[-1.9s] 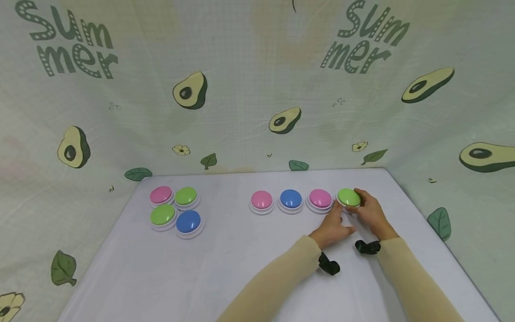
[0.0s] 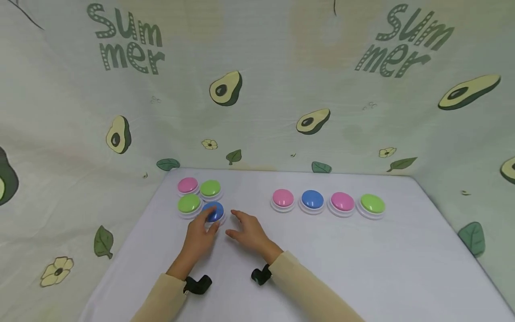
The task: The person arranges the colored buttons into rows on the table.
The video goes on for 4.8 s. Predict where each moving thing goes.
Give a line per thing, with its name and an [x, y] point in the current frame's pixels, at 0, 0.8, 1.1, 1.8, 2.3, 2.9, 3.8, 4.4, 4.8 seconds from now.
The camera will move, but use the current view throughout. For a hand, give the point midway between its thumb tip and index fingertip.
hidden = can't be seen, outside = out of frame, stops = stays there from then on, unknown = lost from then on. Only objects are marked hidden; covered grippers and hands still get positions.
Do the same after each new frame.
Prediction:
blue button: [213, 212] [212, 213] [213, 213] [217, 216] [238, 220] [274, 228] [285, 228] stops
left hand: [216, 217] [204, 217] [205, 217] [209, 221] [233, 225] [268, 232] [278, 232] stops
right hand: [229, 223] [218, 215] [217, 215] [221, 219] [244, 223] [280, 231] [291, 231] stops

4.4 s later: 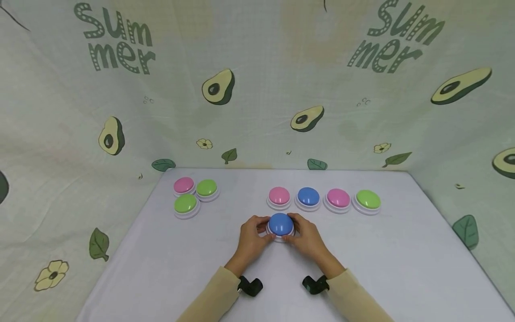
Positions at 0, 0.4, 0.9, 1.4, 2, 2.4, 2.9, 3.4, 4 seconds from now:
left hand: [274, 231] [273, 230] [258, 228] [218, 218] [180, 211] [179, 210] [178, 209] [179, 208] [181, 213]
right hand: [287, 229] [287, 229] [284, 223] [252, 219] [205, 223] [198, 218] [194, 212] stops

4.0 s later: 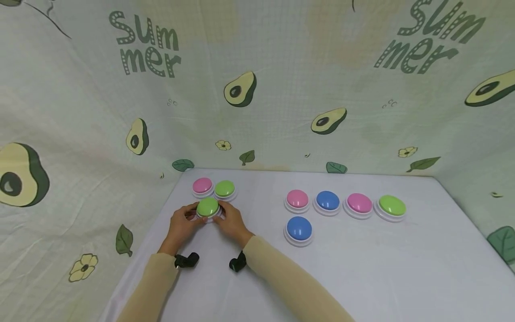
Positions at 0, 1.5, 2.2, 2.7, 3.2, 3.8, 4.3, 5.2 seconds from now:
green button: [208, 207] [250, 214] [301, 219] [331, 224] [340, 230] stops
left hand: [200, 213] [244, 220] [297, 223] [328, 230] [344, 241] [342, 245] [344, 245] [345, 250]
right hand: [215, 211] [256, 218] [310, 225] [340, 230] [349, 234] [347, 235] stops

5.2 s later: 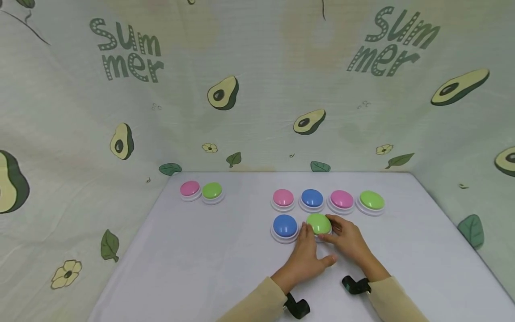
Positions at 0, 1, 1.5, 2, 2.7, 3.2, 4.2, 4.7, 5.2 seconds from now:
green button: [212, 191] [212, 191] [212, 191] [212, 191] [213, 191] [218, 193] [222, 193] [223, 197] [230, 202]
left hand: [326, 242] [244, 212] [211, 201] [209, 198] [209, 197] [212, 198] [216, 201] [217, 205] [222, 209]
right hand: [326, 228] [299, 215] [243, 213] [226, 210] [226, 207] [226, 203] [227, 199] [228, 202] [234, 206]

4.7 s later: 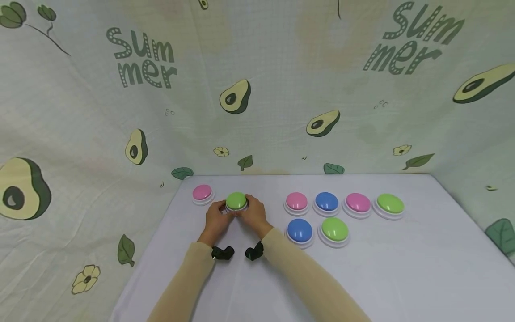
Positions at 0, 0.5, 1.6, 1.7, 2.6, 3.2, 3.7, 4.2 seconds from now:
green button: [236, 201] [243, 206] [312, 213] [320, 215] [373, 229] stops
left hand: [229, 209] [235, 213] [305, 220] [313, 222] [373, 248] [383, 249] stops
right hand: [241, 206] [247, 210] [319, 216] [328, 219] [380, 234] stops

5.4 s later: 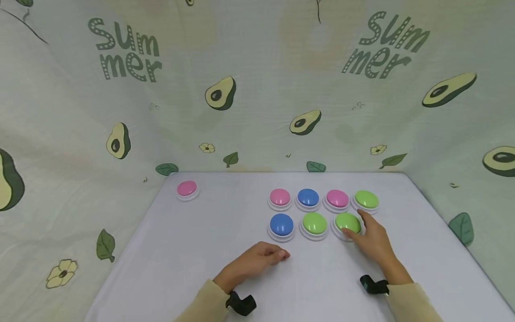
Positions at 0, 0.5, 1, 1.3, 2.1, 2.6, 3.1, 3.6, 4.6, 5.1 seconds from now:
pink button: [188, 190] [188, 190] [188, 190] [187, 188] [198, 193] [216, 203] [219, 205] [222, 208] [252, 200] [286, 199]
left hand: [290, 259] [219, 219] [176, 196] [176, 189] [193, 195] [210, 205] [213, 209] [217, 212] [247, 203] [284, 202]
right hand: [355, 223] [296, 213] [237, 223] [227, 223] [222, 216] [224, 214] [226, 210] [228, 210] [258, 202] [296, 202]

